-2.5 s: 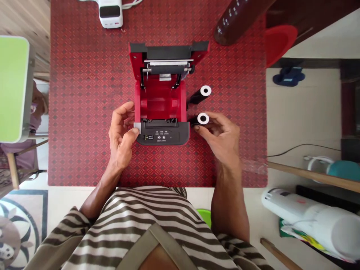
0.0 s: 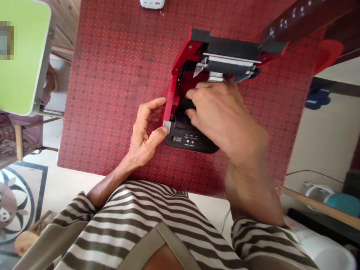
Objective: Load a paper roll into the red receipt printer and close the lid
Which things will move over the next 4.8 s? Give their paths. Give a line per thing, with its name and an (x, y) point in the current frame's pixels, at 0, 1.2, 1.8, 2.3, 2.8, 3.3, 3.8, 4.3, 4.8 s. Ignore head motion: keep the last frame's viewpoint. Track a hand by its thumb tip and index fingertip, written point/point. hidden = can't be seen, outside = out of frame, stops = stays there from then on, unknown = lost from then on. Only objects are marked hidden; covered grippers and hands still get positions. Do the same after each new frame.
black and red receipt printer lid: (232, 54) (232, 54) (232, 54) (232, 64) (211, 90) (208, 95) (202, 95) (203, 96) (233, 53)
black paper roll with white end: (187, 104) (194, 104) (195, 106) (193, 107) hidden hidden hidden hidden hidden
left hand: (167, 131)/(164, 101) (180, 129)/(183, 105) (187, 136)/(195, 134) (182, 140)/(192, 135) (185, 145)/(193, 140) (185, 146)/(198, 140) (173, 112)/(165, 86) (171, 112)/(164, 86) (165, 130)/(164, 106)
right hand: (173, 105)/(180, 112) (198, 117)/(195, 129) (202, 135)/(197, 138) (280, 72)/(251, 42) (237, 121)/(216, 105) (213, 138)/(202, 121) (209, 143)/(211, 119) (208, 145)/(207, 120) (214, 149)/(233, 134)

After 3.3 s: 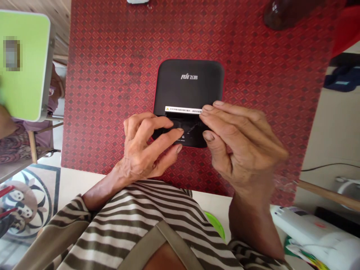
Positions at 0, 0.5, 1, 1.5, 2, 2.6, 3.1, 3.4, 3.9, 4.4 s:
black and red receipt printer lid: (189, 87) (188, 87) (189, 88) (212, 39) stops
black paper roll with white end: hidden hidden hidden hidden hidden (180, 106) (177, 103) (178, 102) (188, 105) (257, 81)
left hand: (175, 142)/(185, 135) (164, 108)/(155, 82) (163, 108)/(154, 83) (154, 127)/(155, 103) (159, 121)/(156, 103) (157, 122)/(154, 103) (159, 130)/(152, 99) stops
right hand: (203, 132)/(187, 114) (200, 137)/(196, 112) (199, 139)/(194, 113) (206, 144)/(218, 126) (191, 149)/(219, 131) (192, 149)/(219, 127) (177, 106)/(170, 109) (176, 107)/(174, 109) (187, 112)/(179, 108) (246, 80)/(258, 75)

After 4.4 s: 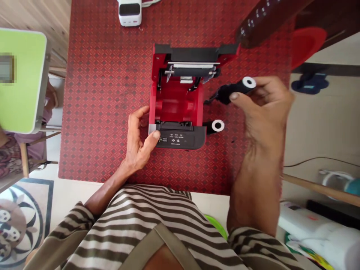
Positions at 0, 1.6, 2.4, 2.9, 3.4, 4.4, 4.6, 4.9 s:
black and red receipt printer lid: (194, 60) (194, 60) (194, 60) (194, 60) (194, 60) (194, 60) (195, 74) (180, 93)
black paper roll with white end: (214, 127) (204, 112) (176, 109) (173, 110) (174, 110) (173, 113) (174, 112) hidden
black paper roll with white end: (236, 90) hidden (217, 97) stops
left hand: (156, 135)/(149, 108) (157, 136)/(149, 108) (159, 137)/(151, 108) (158, 136)/(151, 108) (173, 154)/(167, 113) (167, 146)/(175, 139) (171, 148)/(176, 141) (172, 148)/(177, 142)
right hand: (227, 90)/(236, 85) (204, 120)/(193, 105) (176, 111)/(169, 114) (185, 123)/(160, 122) (183, 129)/(173, 137) (217, 81)/(235, 7) (217, 83)/(204, 55) (207, 123)/(185, 111)

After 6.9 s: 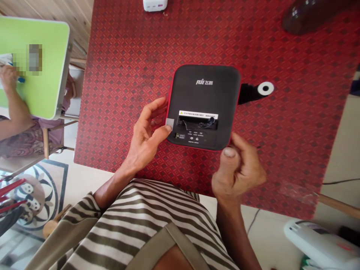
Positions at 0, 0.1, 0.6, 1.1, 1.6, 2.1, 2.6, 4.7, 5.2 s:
black paper roll with white end: hidden hidden hidden (195, 105) (191, 102) (196, 106) (239, 106) (237, 127) (237, 127)
black paper roll with white end: (257, 92) (257, 92) (257, 92) (257, 92) (257, 92) (257, 92) (257, 92) hidden (206, 110)
left hand: (171, 127)/(167, 101) (173, 127)/(169, 102) (170, 125)/(168, 100) (172, 126)/(166, 102) (179, 138)/(167, 101) (180, 138)/(168, 101) (177, 140)/(166, 100) (181, 163)/(169, 92) (186, 142)/(183, 122)
right hand: (219, 149)/(226, 128) (223, 152)/(223, 130) (223, 152)/(227, 134) (191, 144)/(192, 127) (191, 103)/(185, 108) (192, 107)/(185, 106) (226, 112)/(223, 96) unknown

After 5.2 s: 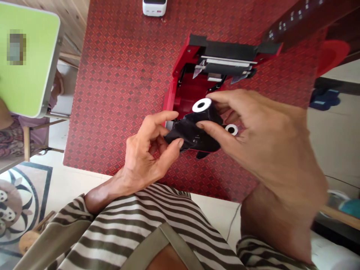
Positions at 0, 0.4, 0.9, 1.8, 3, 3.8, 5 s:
black and red receipt printer lid: (229, 56) (229, 56) (229, 56) (229, 54) (204, 93) (203, 96) (230, 54)
black paper roll with white end: (206, 113) (192, 107) (187, 103) (193, 108) hidden hidden hidden
left hand: (186, 143)/(184, 124) (177, 142)/(201, 128) (182, 124)/(188, 126) (187, 132)/(190, 136) (181, 112)/(171, 86) (177, 114)/(169, 88) (165, 124)/(163, 101)
right hand: (202, 121)/(196, 103) (192, 116)/(188, 115) (185, 110)/(188, 112) (250, 67)/(254, 30) (216, 133)/(202, 119) (210, 140)/(210, 118) (217, 151)/(240, 133)

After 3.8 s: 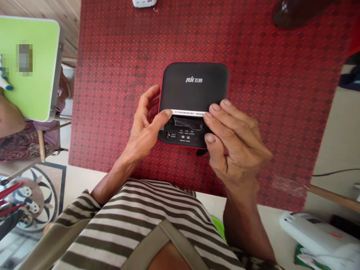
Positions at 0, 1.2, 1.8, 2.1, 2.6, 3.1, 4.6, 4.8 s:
black and red receipt printer lid: (193, 89) (216, 40) stops
black paper roll with white end: hidden hidden (184, 102) (184, 102) (183, 98) (181, 97) (235, 87) (236, 87)
left hand: (171, 110)/(162, 83) (159, 121)/(156, 98) (162, 126)/(155, 100) (165, 129)/(157, 96) (166, 136)/(158, 96) (165, 138)/(158, 95) (163, 136)/(157, 95) (163, 135)/(158, 94)
right hand: (206, 136)/(199, 114) (213, 147)/(237, 127) (216, 146)/(232, 127) (222, 118)/(211, 106) (184, 96)/(176, 102) (178, 94)/(177, 103) (225, 95)/(230, 84) (224, 99)/(233, 82)

